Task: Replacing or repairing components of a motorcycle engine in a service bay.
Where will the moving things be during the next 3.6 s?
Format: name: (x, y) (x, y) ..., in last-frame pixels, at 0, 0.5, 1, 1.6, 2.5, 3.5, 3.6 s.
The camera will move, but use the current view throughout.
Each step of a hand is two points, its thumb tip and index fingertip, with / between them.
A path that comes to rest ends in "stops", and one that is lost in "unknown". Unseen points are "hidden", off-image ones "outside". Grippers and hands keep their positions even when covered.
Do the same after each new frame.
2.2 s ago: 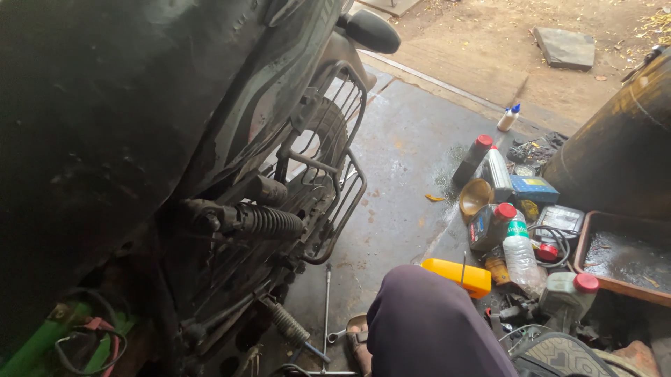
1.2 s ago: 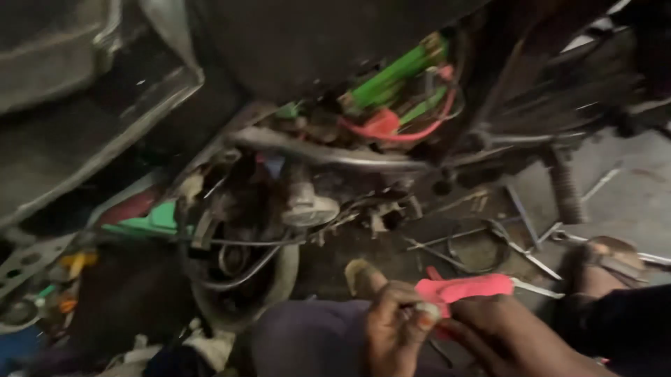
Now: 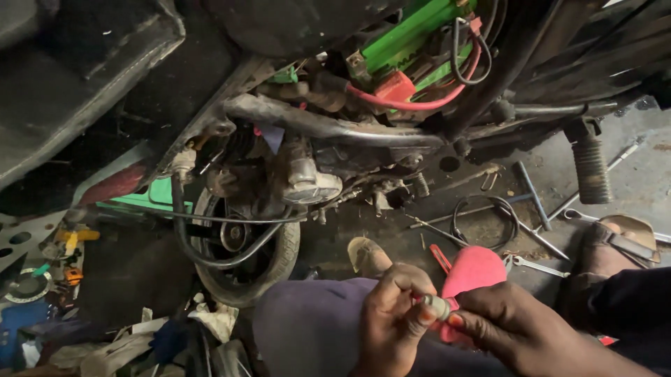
pink cloth: (470, 276) (454, 286) (453, 283) (449, 297) (452, 337) (463, 320) (462, 320)
small metal fuel tap cup: (436, 308) (430, 311) (429, 307) (418, 295) (432, 308) (425, 321) (430, 324)
left hand: (427, 311)/(428, 293) (423, 318)/(427, 294) (431, 308)/(425, 297) (418, 297)/(422, 285) (429, 320)/(439, 299) (425, 337)/(420, 301) (434, 331)/(424, 308)
right hand: (453, 327)/(451, 341) (450, 328)/(449, 347) (447, 327)/(450, 340) (439, 319)/(443, 337) (455, 319)/(466, 351) (446, 338)/(450, 366) (449, 339)/(447, 364)

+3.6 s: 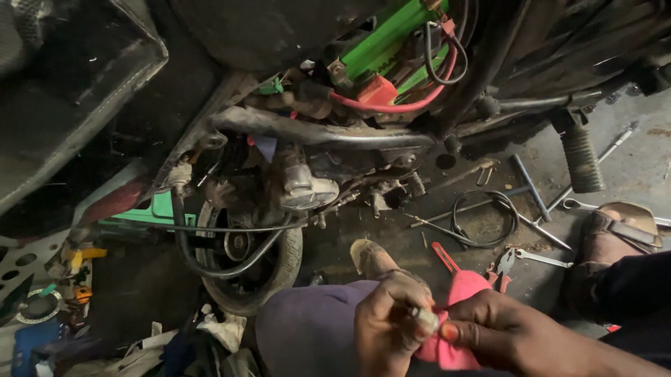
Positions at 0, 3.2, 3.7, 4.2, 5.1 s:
small metal fuel tap cup: (426, 319) hidden outside (208, 249) (186, 196)

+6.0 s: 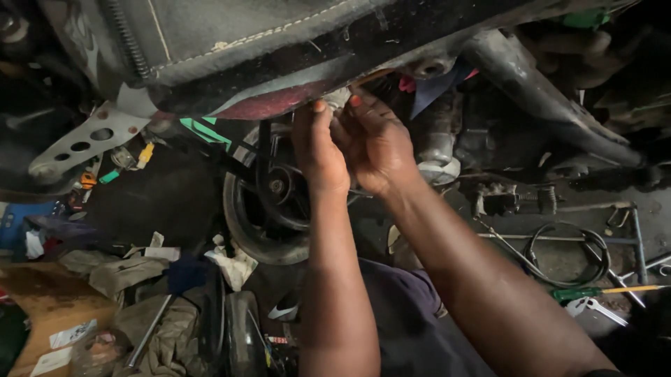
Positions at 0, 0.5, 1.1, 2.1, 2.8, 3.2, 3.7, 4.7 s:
right hand: (357, 98)/(347, 85) (359, 100)/(349, 92) (356, 94)/(342, 91) (353, 92)/(344, 95) (350, 86)/(337, 102) (351, 84)/(330, 97) (353, 85)/(332, 96) (351, 80)/(331, 93)

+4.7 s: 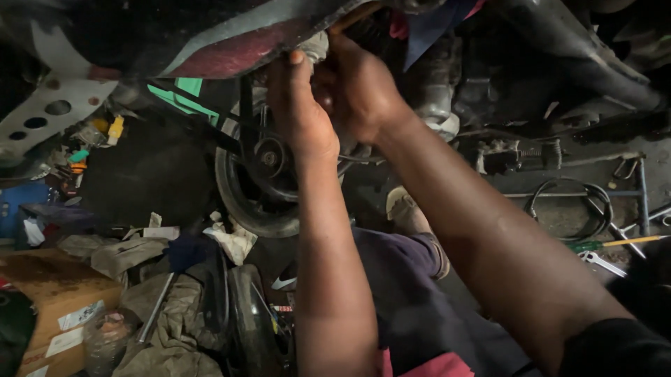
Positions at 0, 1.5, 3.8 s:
small metal fuel tap cup: (316, 66) (325, 70) (287, 95)
left hand: (294, 60)/(306, 56) (293, 64)/(298, 42) (281, 81)/(292, 71)
right hand: (334, 31)/(312, 49) (331, 37)/(316, 58) (550, 287)/(553, 282)

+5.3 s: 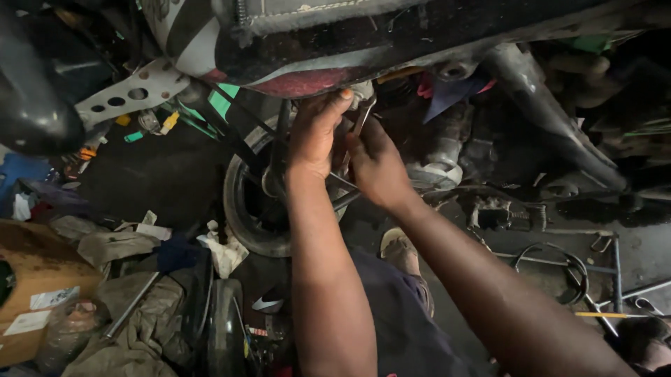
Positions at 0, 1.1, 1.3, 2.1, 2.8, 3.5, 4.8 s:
silver spanner: (356, 131) (407, 88) (416, 90) (377, 134) (364, 131) (347, 128) (356, 133)
left hand: (346, 95)/(347, 93) (339, 93)/(347, 87) (342, 92)/(347, 83) (347, 89)/(351, 87) (345, 92)/(353, 89) (345, 93)/(345, 77) (346, 92)/(353, 83)
right hand: (352, 136)/(352, 121) (445, 99)/(438, 96) (449, 109)/(448, 104) (380, 159)/(382, 133) (355, 154)/(357, 156) (337, 135)/(337, 126) (350, 162)/(352, 147)

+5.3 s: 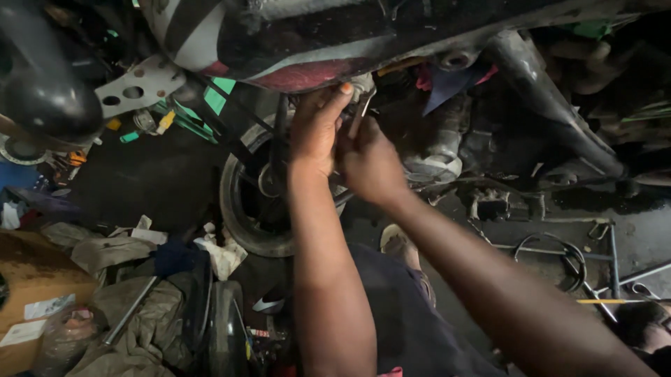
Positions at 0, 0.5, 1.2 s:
silver spanner: (356, 124) (401, 113) (363, 130)
right hand: (350, 134)/(358, 130) (422, 125)/(411, 127) (357, 151)/(351, 148)

